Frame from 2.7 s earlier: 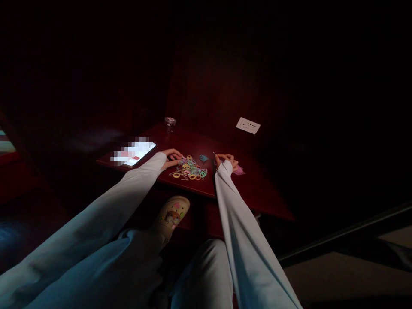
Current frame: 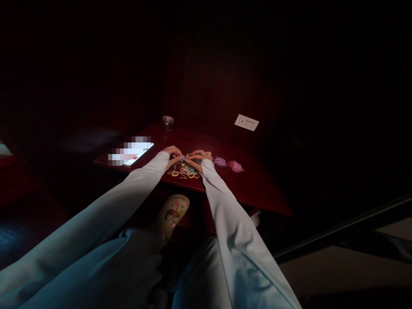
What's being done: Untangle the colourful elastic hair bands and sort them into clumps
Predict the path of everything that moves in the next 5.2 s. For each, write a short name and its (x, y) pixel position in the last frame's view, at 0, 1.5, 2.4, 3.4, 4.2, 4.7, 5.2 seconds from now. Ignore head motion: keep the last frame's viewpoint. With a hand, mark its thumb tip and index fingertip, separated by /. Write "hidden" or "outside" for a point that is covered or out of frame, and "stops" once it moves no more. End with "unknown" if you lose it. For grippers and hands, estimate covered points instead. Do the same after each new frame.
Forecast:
purple hair band: hidden hidden hidden (192, 157) (193, 155) (192, 155) (207, 152)
left hand: (182, 157)/(181, 158) (185, 167)/(187, 167) (182, 162)/(185, 163) (192, 161)/(189, 160) (190, 158)/(187, 160) (190, 159)/(188, 160) (186, 152)/(188, 152)

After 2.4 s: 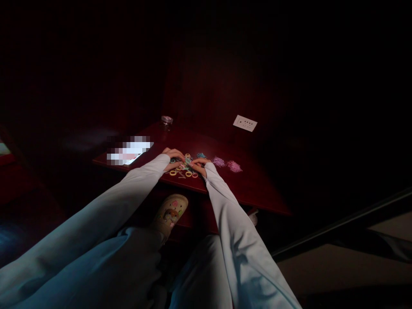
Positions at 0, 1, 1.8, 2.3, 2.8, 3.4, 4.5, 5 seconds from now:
purple hair band: hidden (192, 157) (193, 156) (192, 156) (207, 153) hidden hidden hidden
left hand: (182, 163)/(185, 163) (192, 162)/(189, 160) (190, 158)/(187, 160) (189, 159)/(188, 160) (186, 152)/(188, 153) (189, 160)/(193, 167) (185, 164)/(187, 166) (186, 167)/(187, 167)
right hand: (186, 163)/(188, 166) (188, 155)/(191, 157) (191, 154)/(191, 160) (192, 153)/(192, 160) (208, 151)/(207, 155) (203, 150)/(197, 163) (187, 168)/(189, 170) (188, 167)/(191, 170)

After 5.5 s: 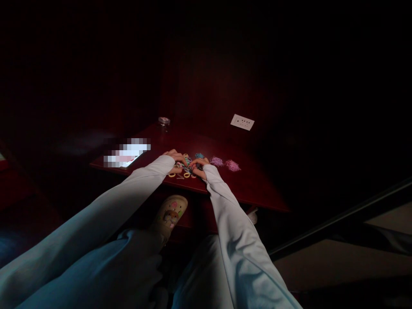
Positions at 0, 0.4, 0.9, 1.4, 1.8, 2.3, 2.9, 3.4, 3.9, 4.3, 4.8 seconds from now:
purple hair band: hidden hidden hidden hidden (197, 163) (193, 160) (191, 158) (190, 158) (195, 158) (203, 152) hidden
left hand: (180, 168)/(186, 166) (183, 167)/(184, 166) (184, 167)/(186, 166) (185, 167)/(183, 168) (187, 163)/(183, 164) (187, 162)/(184, 162) (187, 160)/(182, 161) (187, 158)/(184, 159) (186, 156)/(183, 157) (183, 156)/(181, 156) (181, 156)/(181, 157)
right hand: (192, 169)/(188, 167) (187, 171)/(187, 170) (190, 171)/(191, 169) (193, 165)/(194, 165) (194, 162)/(195, 165) (194, 161)/(193, 160) (190, 157)/(190, 161) (190, 158)/(190, 162) (194, 154)/(193, 160) (203, 151)/(204, 154) (187, 161)/(188, 160)

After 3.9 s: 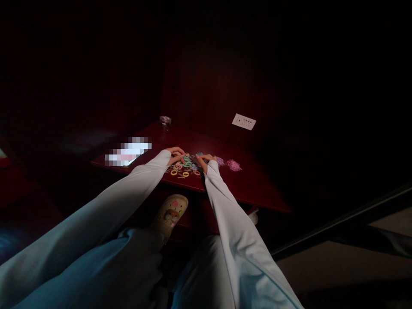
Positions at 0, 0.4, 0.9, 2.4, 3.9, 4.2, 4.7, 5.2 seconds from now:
purple hair band: (196, 157) (204, 151) hidden hidden hidden hidden hidden hidden
left hand: (187, 155)/(184, 156) (184, 155)/(182, 154) (181, 155)/(182, 155) (183, 157)/(182, 158) (185, 164)/(187, 166) stops
right hand: (195, 153)/(194, 159) (204, 150)/(205, 153) (188, 160)/(189, 159) (205, 147)/(206, 153) (191, 168)/(190, 166) (189, 168)/(188, 166) (186, 168)/(187, 167) (187, 162)/(189, 164)

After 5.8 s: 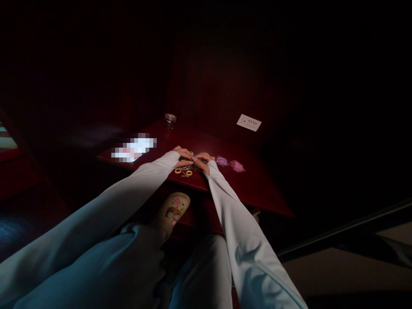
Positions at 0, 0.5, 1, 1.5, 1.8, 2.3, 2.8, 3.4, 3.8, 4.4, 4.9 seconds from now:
purple hair band: (193, 158) (194, 155) (207, 151) (207, 151) hidden hidden hidden hidden hidden hidden hidden
left hand: (192, 163)/(192, 161) (191, 162)/(190, 164) (191, 158)/(192, 157) (187, 152)/(187, 152) (185, 153)/(186, 152) (188, 149)/(188, 151) (191, 155)/(192, 156) (191, 162)/(194, 160) (192, 162)/(193, 160) (192, 159)/(191, 161) (189, 158)/(184, 161)
right hand: (191, 157)/(192, 159) (193, 156)/(192, 157) (206, 150)/(206, 153) (206, 148)/(207, 152) unknown

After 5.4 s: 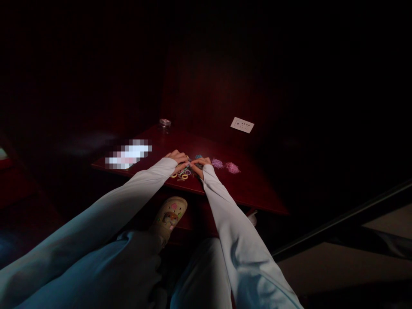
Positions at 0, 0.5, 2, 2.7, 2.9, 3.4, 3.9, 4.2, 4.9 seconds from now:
left hand: (188, 163)/(188, 165) (186, 160)/(187, 163) (181, 154)/(183, 156) (185, 161)/(186, 164) (186, 163)/(187, 165) (186, 159)/(186, 164) (187, 166)/(185, 165) (185, 165)/(183, 167) (186, 162)/(185, 163)

